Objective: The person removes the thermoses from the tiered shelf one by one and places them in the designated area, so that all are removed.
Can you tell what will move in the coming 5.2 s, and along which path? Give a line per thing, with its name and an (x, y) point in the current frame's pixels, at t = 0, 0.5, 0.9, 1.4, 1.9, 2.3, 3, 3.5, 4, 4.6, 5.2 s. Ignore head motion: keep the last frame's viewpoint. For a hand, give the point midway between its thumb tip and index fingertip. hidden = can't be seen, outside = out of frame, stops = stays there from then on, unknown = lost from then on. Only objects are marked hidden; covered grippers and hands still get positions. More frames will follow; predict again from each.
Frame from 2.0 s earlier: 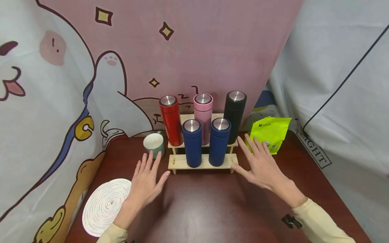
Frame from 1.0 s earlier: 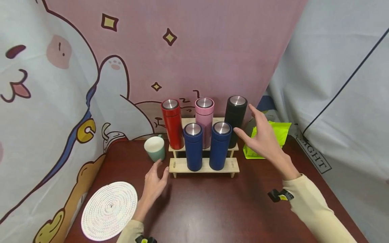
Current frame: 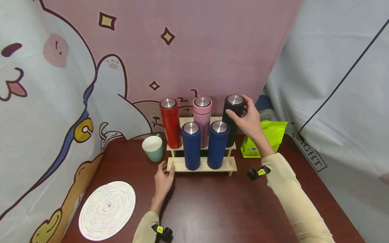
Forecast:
black thermos: (232, 119) (233, 120) (240, 121) (253, 125) (272, 133) (287, 141) (305, 156) (313, 163) (316, 165) (316, 167) (317, 168)
right hand: (239, 103) (241, 104) (250, 104) (265, 106) (289, 115) (306, 124) (327, 140) (340, 147) (343, 150) (343, 150) (328, 123)

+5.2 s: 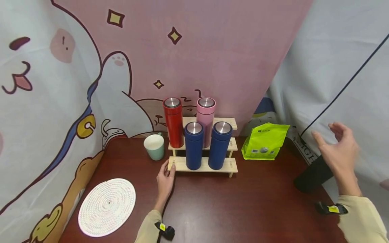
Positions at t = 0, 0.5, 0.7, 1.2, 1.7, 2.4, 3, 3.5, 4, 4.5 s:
pink thermos: (205, 122) (205, 122) (205, 122) (205, 122) (205, 122) (205, 122) (205, 122) (205, 122) (210, 120) (220, 118)
right hand: (331, 127) (304, 112) (296, 110) (282, 101) (265, 96) (236, 96) (216, 101) (210, 105) (217, 103) (230, 100)

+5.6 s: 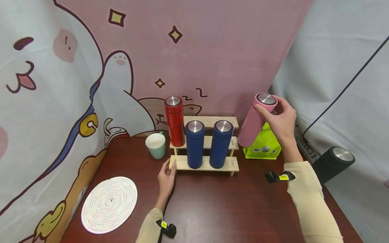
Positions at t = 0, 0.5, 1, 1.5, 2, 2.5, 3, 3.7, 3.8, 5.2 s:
pink thermos: (255, 121) (271, 132) (283, 146) (292, 160) (297, 166) (299, 169) stops
right hand: (268, 101) (285, 113) (299, 129) (308, 144) (314, 152) (316, 155) (316, 155) (318, 136) (314, 133) (231, 99)

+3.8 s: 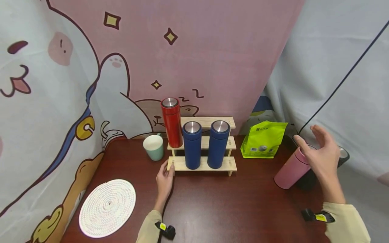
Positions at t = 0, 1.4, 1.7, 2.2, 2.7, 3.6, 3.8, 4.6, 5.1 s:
red thermos: (173, 123) (173, 123) (173, 123) (173, 123) (173, 123) (174, 123) (178, 121) (196, 114) (208, 114)
right hand: (310, 131) (227, 99) (214, 97) (195, 96) (180, 97) (175, 104) (179, 101) (199, 96) (214, 94)

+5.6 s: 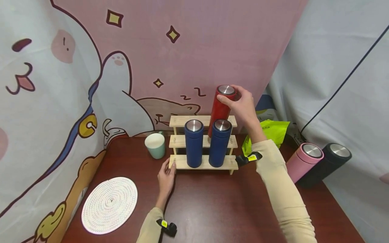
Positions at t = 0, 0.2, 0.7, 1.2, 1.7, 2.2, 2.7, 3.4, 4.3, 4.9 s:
red thermos: (221, 111) (225, 112) (237, 116) (248, 123) (258, 132) (267, 147) (272, 160) (276, 166) stops
right hand: (228, 91) (233, 91) (247, 94) (259, 100) (271, 111) (281, 129) (287, 143) (289, 151) (289, 138) (258, 120)

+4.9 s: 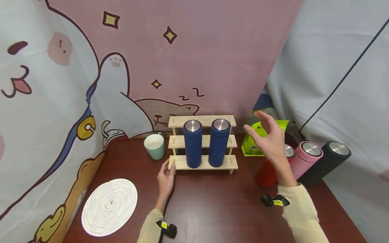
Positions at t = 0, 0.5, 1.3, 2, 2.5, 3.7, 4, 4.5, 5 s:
navy blue thermos: (218, 143) (218, 143) (219, 143) (222, 146) (228, 152) (254, 171) (261, 178) (277, 184) (299, 187)
right hand: (256, 120) (238, 120) (224, 127) (228, 131) (235, 137) (266, 156) (274, 162) (293, 170) (320, 173)

